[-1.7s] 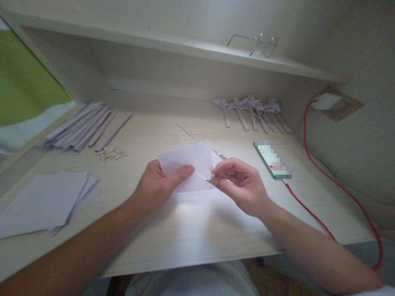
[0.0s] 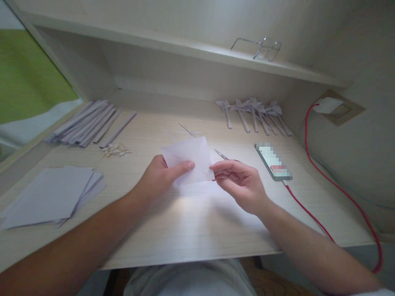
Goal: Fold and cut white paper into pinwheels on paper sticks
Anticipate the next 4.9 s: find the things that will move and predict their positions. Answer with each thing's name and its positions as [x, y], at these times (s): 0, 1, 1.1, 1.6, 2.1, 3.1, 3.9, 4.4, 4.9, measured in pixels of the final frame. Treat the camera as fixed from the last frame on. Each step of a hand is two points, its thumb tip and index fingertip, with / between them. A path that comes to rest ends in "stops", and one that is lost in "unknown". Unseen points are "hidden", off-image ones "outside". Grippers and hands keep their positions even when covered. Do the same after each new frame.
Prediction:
white paper square with diagonal cuts: [191, 162] [192, 164] [192, 164] [192, 165] [193, 166] [196, 178] [192, 166] stops
left hand: [197, 164]/[195, 162] [198, 167]/[197, 164] [198, 166]/[197, 164] [198, 167]/[196, 165] [199, 167]/[197, 166] [198, 178]/[196, 178] [195, 165]/[193, 166] [196, 166]/[194, 167] [199, 167]/[194, 170]
right hand: [216, 178]/[211, 170] [219, 179]/[211, 178] [218, 181]/[210, 178] [213, 180]/[212, 179] [213, 178]/[215, 175] [216, 175]/[218, 168] [217, 181]/[211, 178] [214, 183]/[211, 183] [213, 181]/[213, 176]

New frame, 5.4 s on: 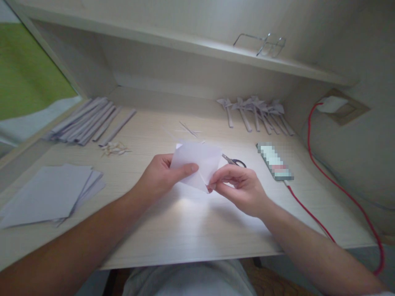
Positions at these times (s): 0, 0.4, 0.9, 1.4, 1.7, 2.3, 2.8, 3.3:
white paper square with diagonal cuts: [197, 166] [200, 177] [198, 167] [195, 167] [195, 169] [195, 170] [195, 168] [195, 166]
left hand: [199, 167]/[196, 173] [202, 178]/[199, 182] [201, 169]/[198, 170] [198, 166]/[195, 165] [199, 169]/[196, 168] [200, 171]/[195, 171] [200, 170]/[194, 173] [199, 166]/[193, 173]
right hand: [213, 185]/[210, 186] [224, 170]/[234, 168] [218, 169]/[222, 168] [223, 177]/[216, 174] [221, 181]/[216, 180] [217, 181]/[216, 179] [216, 179]/[219, 174] [217, 172]/[219, 169]

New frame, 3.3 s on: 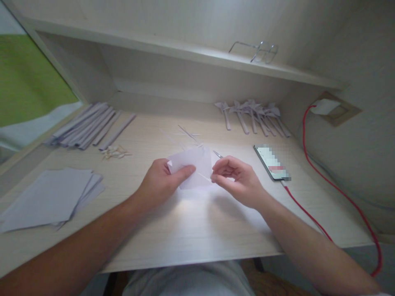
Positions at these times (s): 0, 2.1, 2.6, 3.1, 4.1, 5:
white paper square with diagonal cuts: [193, 168] hidden hidden [180, 155] [197, 164] [181, 154]
black-handled scissors: [221, 156] [210, 174] [209, 173] [225, 154] [224, 162] [216, 163]
right hand: [215, 174]/[217, 170] [206, 192]/[215, 191] [206, 193]/[216, 191] [212, 173]/[222, 170] [207, 179]/[219, 173] [207, 179]/[214, 177]

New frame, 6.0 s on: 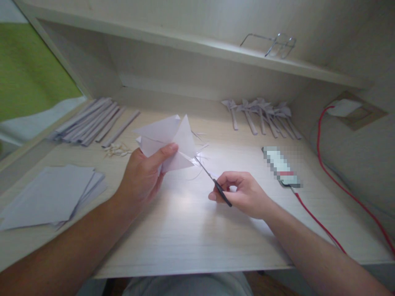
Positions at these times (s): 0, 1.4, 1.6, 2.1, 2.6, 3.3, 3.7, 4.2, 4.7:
white paper square with diagonal cuts: [173, 144] [198, 173] [200, 170] [200, 169] [172, 145] [171, 144] [171, 145] [168, 143] [192, 163]
black-handled scissors: [214, 180] [236, 162] [240, 162] [237, 169] [215, 178] [214, 181] [214, 181] [217, 179] [234, 167]
left hand: [180, 143]/[176, 132] [200, 172]/[198, 170] [201, 168]/[201, 171] [204, 172]/[204, 171] [180, 144]/[177, 133] [180, 143]/[176, 132] [180, 144]/[176, 133] [177, 142]/[172, 131] [196, 167]/[193, 167]
right hand: [208, 197]/[216, 197] [219, 178]/[225, 177] [220, 176]/[226, 174] [217, 181]/[223, 180] [209, 195]/[210, 194] [208, 198]/[211, 201] [209, 197]/[212, 200] [209, 195]/[218, 200] [222, 186]/[223, 181]

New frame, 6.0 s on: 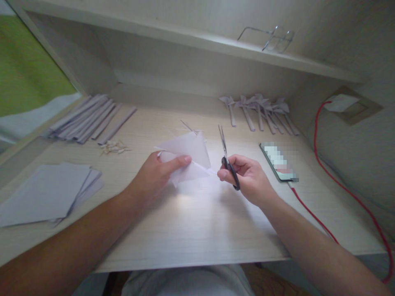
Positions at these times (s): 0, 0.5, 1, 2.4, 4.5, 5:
white paper square with diagonal cuts: [187, 157] [169, 142] [170, 144] [173, 144] hidden [52, 122]
black-handled scissors: [226, 158] [216, 175] [215, 176] [221, 164] hidden hidden
left hand: [194, 158]/[192, 158] [176, 140]/[174, 138] [177, 142]/[178, 139] [177, 146]/[174, 142] unknown
right hand: [214, 176]/[221, 174] [210, 192]/[217, 191] [209, 192]/[218, 193] [224, 171]/[231, 172] [118, 142]/[117, 141] [121, 145]/[105, 137]

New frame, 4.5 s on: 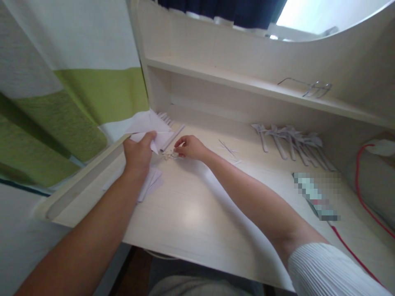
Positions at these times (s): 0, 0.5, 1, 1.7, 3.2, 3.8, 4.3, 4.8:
white paper square with diagonal cuts: hidden [150, 132] [168, 138] [238, 191] [234, 198] [232, 201] [232, 206] [229, 207]
short cotton swab piece: hidden [177, 154] [195, 156] [255, 179] [242, 187] [245, 186] [241, 190] [239, 192]
right hand: [175, 150]/[175, 149] [180, 153]/[169, 145] [198, 154]/[191, 150] [252, 182]/[253, 182] [244, 189]/[241, 190] [247, 189]/[244, 188] [244, 193]/[239, 192] [242, 194]/[238, 194]

